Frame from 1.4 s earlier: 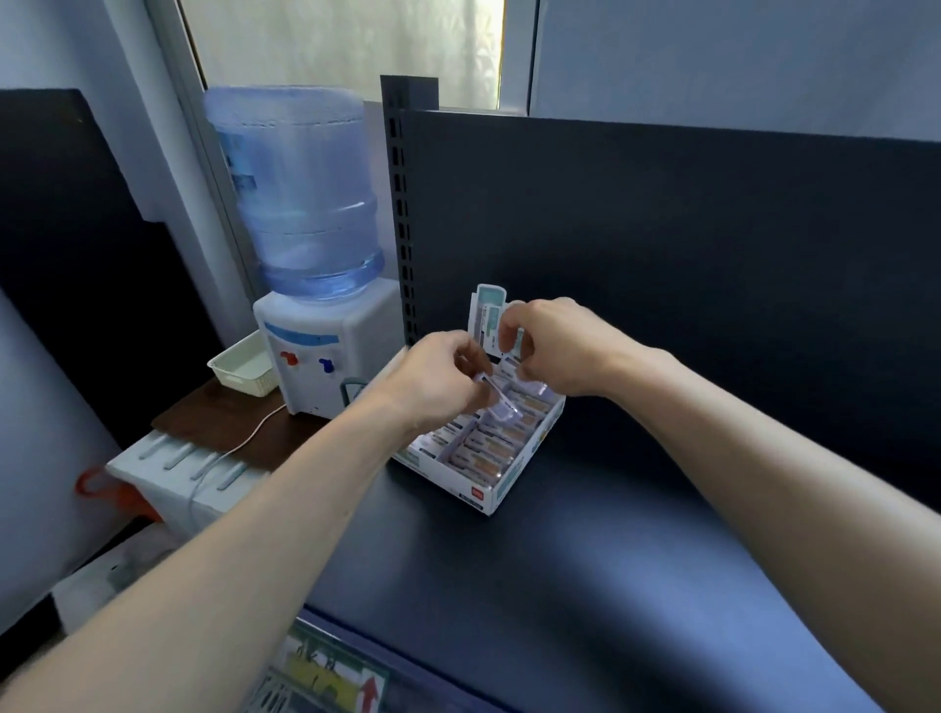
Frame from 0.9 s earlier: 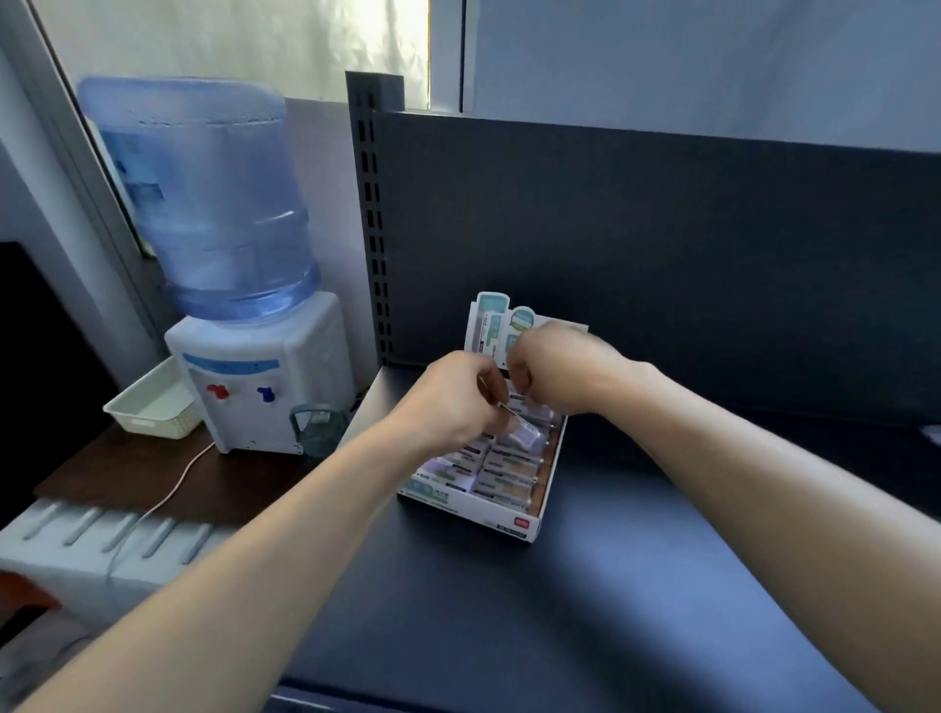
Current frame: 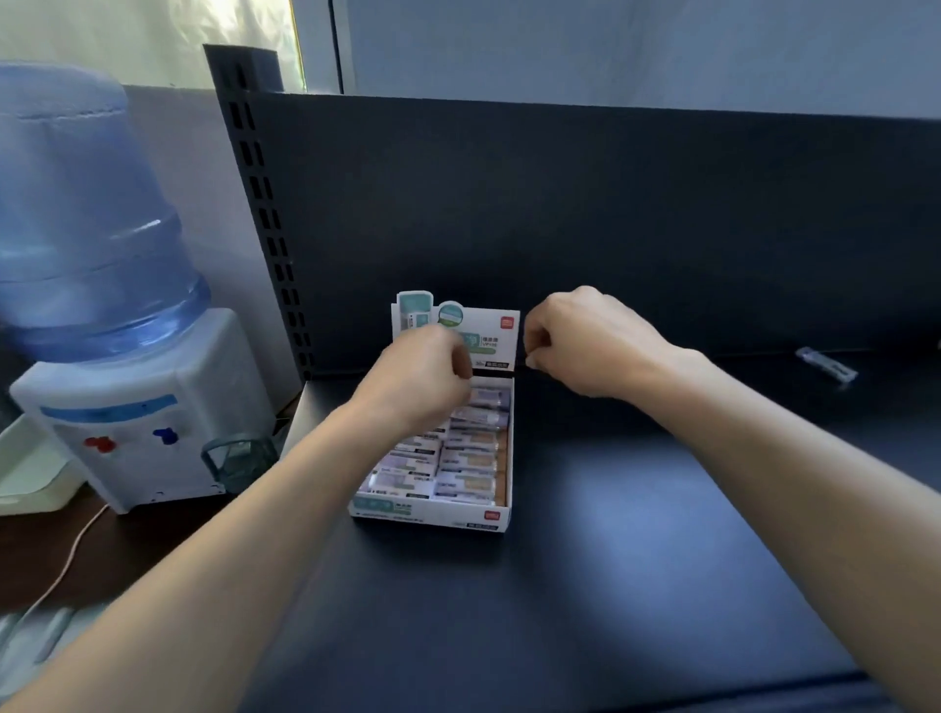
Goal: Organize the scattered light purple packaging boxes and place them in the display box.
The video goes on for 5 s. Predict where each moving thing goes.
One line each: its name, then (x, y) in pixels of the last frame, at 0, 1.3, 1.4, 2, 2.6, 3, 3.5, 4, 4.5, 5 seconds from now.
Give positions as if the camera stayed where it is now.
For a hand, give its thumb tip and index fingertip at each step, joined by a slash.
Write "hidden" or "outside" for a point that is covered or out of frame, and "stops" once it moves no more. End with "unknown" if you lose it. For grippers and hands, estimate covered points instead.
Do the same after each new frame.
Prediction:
light purple eraser pack: (826, 366) hidden hidden outside (924, 405) (681, 430) (444, 430) (478, 455) stops
light purple eraser pack: hidden outside outside outside (879, 384) (727, 371) (480, 386) (480, 423) (481, 425) (493, 429)
left hand: (472, 383)/(472, 378) (879, 365)/(842, 369) (879, 372)/(850, 375) (896, 413)/(901, 402) (867, 427)/(855, 420) (644, 450)/(628, 439) (449, 425)/(421, 416) (459, 440)/(452, 433) (456, 431)/(449, 427) (539, 370)/(540, 371)
right hand: (534, 347)/(531, 352) outside outside outside (880, 383)/(876, 385) (704, 395)/(713, 361) (476, 369)/(457, 350) (468, 409)/(444, 396) (477, 392)/(443, 395) (560, 353)/(540, 362)

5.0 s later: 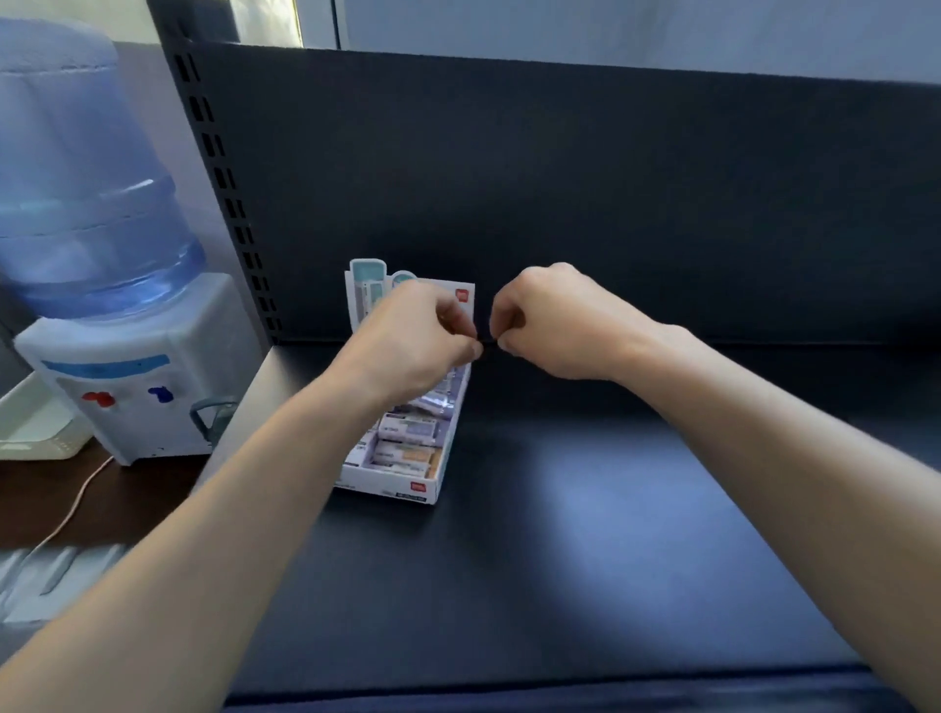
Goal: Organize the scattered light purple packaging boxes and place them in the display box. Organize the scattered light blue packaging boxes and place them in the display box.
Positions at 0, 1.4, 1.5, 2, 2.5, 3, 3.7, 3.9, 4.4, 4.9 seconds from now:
light purple eraser pack: hidden outside outside outside (904, 429) (581, 469) (386, 450) (393, 454) (394, 458) (402, 461)
light purple eraser pack: hidden outside outside outside outside (634, 385) (408, 420) (406, 425) (409, 437) (419, 443)
left hand: (483, 344)/(482, 345) outside outside outside (904, 435)/(908, 421) (575, 460)/(577, 452) (385, 433)/(367, 421) (375, 443)/(364, 430) (378, 449)/(370, 442) (383, 446)/(394, 441)
right hand: (508, 328)/(489, 337) outside outside outside (937, 360)/outside (631, 374)/(626, 345) (397, 408)/(369, 397) (395, 417)/(374, 398) (398, 432)/(387, 420) (409, 441)/(398, 436)

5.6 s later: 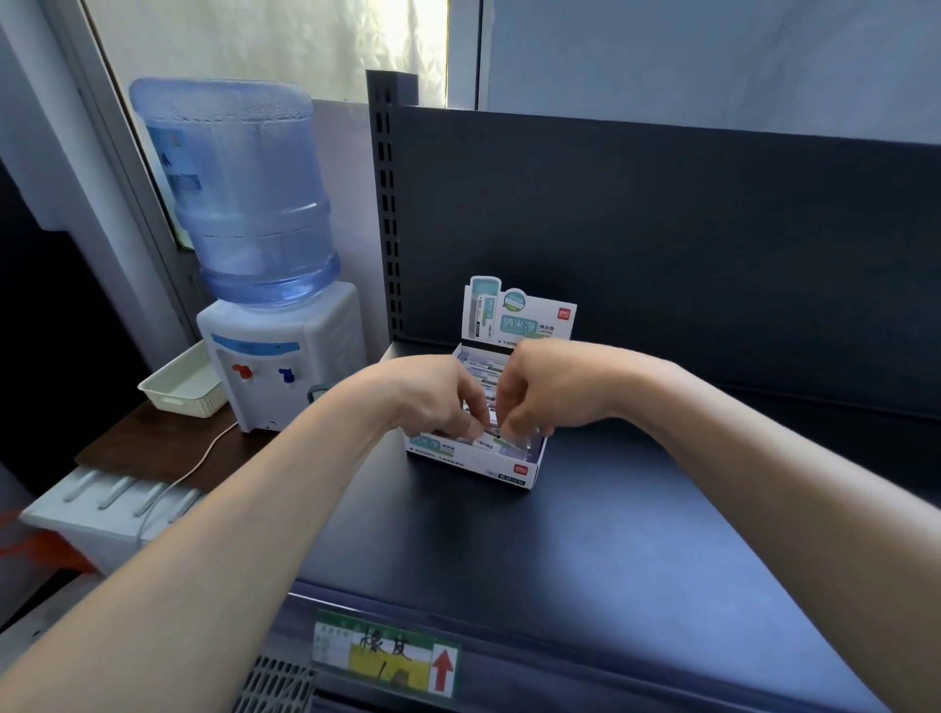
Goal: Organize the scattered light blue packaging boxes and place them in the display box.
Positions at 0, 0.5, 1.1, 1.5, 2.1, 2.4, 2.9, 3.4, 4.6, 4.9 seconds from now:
light blue eraser pack: outside outside outside outside outside outside outside (931, 490) (457, 364) (454, 347)
light blue eraser pack: outside outside outside outside outside outside outside outside (521, 328) (513, 332)
left hand: (485, 428)/(490, 429) (499, 400)/(491, 398) outside outside outside outside outside outside/(936, 515) (465, 362)/(442, 347) (461, 346)/(449, 334)
right hand: (506, 429)/(506, 437) (522, 407)/(529, 413) outside outside outside outside outside outside (557, 312)/(540, 315) (549, 322)/(533, 327)

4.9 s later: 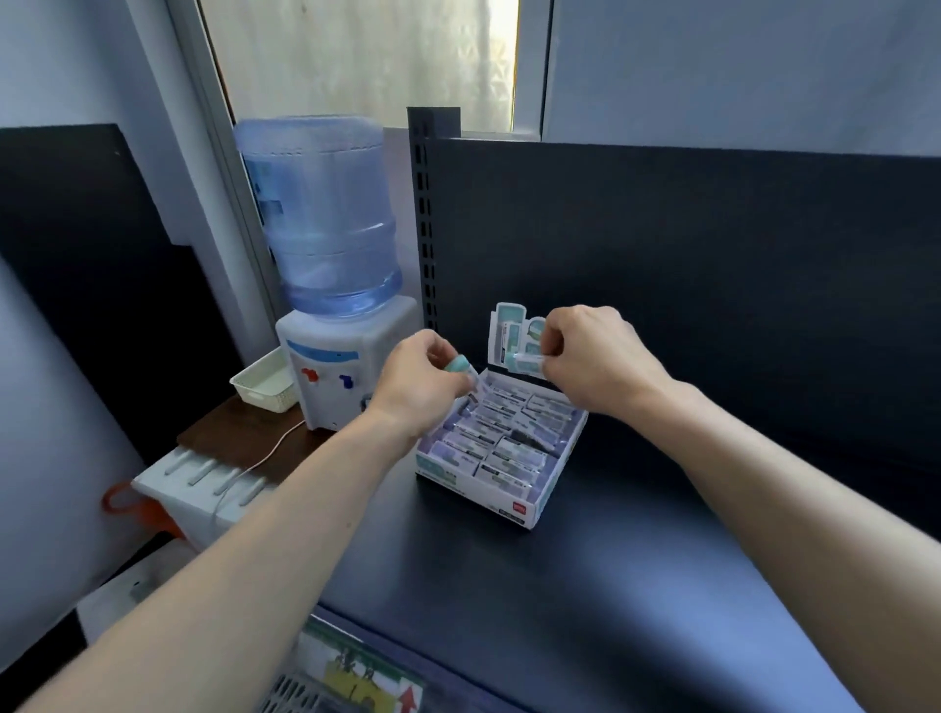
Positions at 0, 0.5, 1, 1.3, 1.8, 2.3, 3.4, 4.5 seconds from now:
light blue eraser pack: (468, 375) (492, 392) (512, 405) hidden hidden hidden hidden hidden
light blue eraser pack: (529, 363) (505, 374) (522, 389) hidden hidden hidden hidden hidden
light blue eraser pack: outside outside outside outside outside outside outside (489, 407)
light blue eraser pack: outside outside outside outside outside outside outside (562, 378)
left hand: (477, 374)/(463, 362) (488, 384)/(479, 372) (501, 371)/(500, 363) (567, 332)/(578, 333) outside outside outside (514, 420)/(491, 403)
right hand: (569, 356)/(553, 359) (533, 366)/(528, 362) (573, 377)/(551, 379) (623, 358)/(615, 366) outside unknown

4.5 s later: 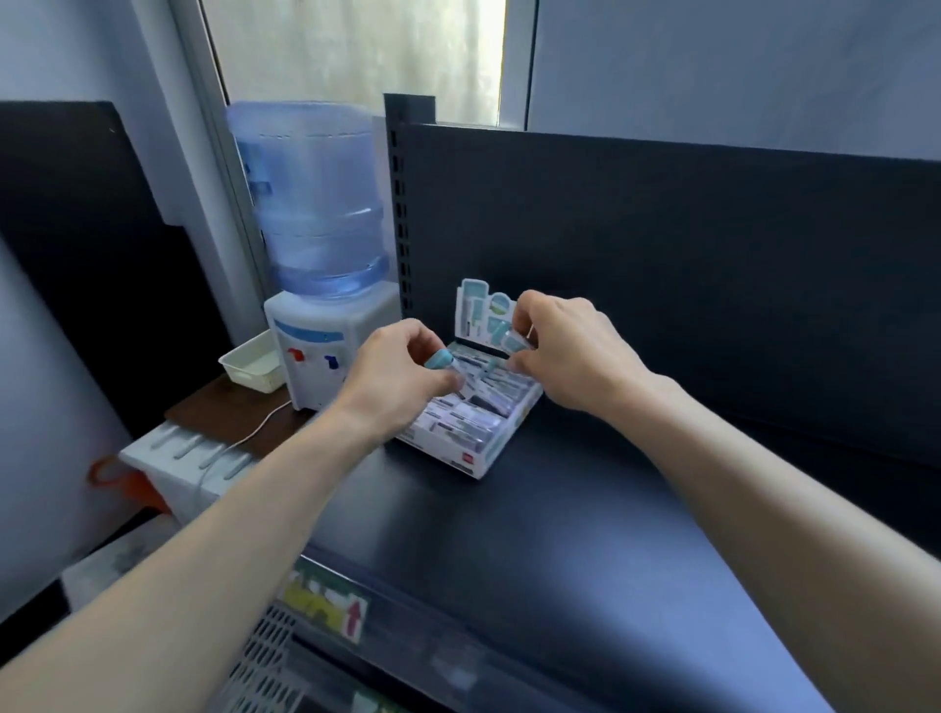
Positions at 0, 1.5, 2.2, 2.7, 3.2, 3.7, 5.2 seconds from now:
light blue eraser pack: outside outside outside outside outside outside (388, 381)
light blue eraser pack: outside outside outside outside outside outside (477, 368)
left hand: (469, 380)/(447, 363) (457, 322)/(463, 320) outside outside outside outside (390, 378)/(360, 367)
right hand: (508, 355)/(523, 333) (499, 327)/(490, 338) outside outside outside outside (475, 366)/(471, 351)

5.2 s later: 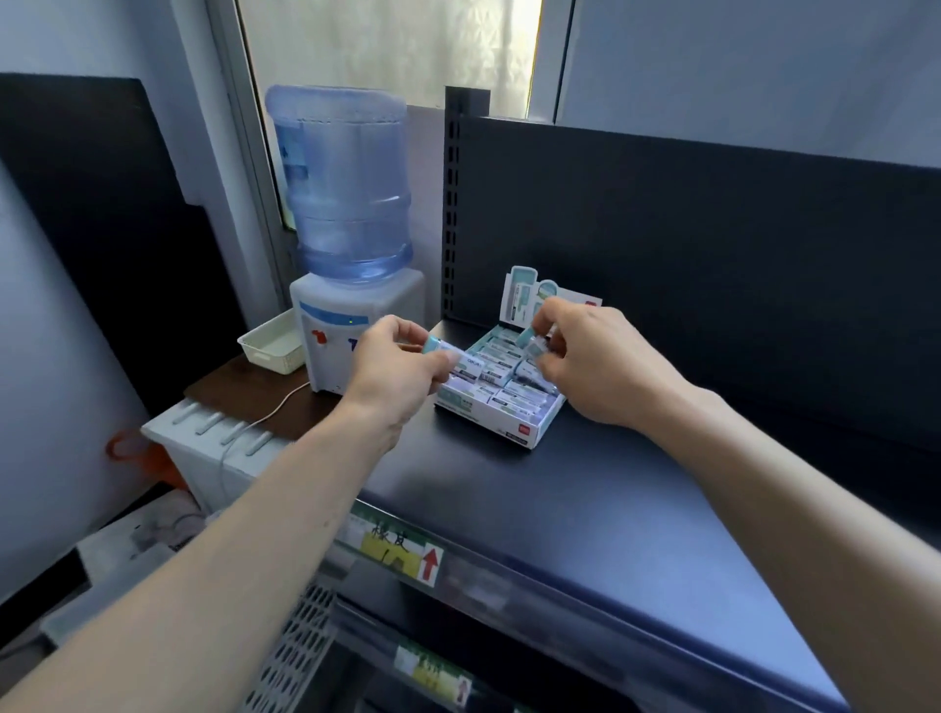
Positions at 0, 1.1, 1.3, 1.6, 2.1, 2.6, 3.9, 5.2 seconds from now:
light blue eraser pack: (453, 356) (467, 385) (471, 386) (468, 384) hidden hidden hidden hidden
light blue eraser pack: (534, 347) (480, 371) (481, 375) (482, 378) hidden hidden hidden hidden
light blue eraser pack: hidden hidden hidden hidden hidden hidden outside (683, 415)
light blue eraser pack: hidden hidden hidden hidden hidden hidden outside (858, 393)
left hand: (454, 353)/(430, 341) (459, 376)/(448, 364) (458, 380)/(450, 367) (446, 352)/(443, 349) (614, 349)/(617, 352) outside outside (746, 432)/(737, 422)
right hand: (539, 343)/(534, 330) (482, 356)/(477, 355) (479, 358)/(470, 356) (482, 352)/(470, 357) (645, 368)/(638, 377) outside outside (876, 390)/(848, 381)

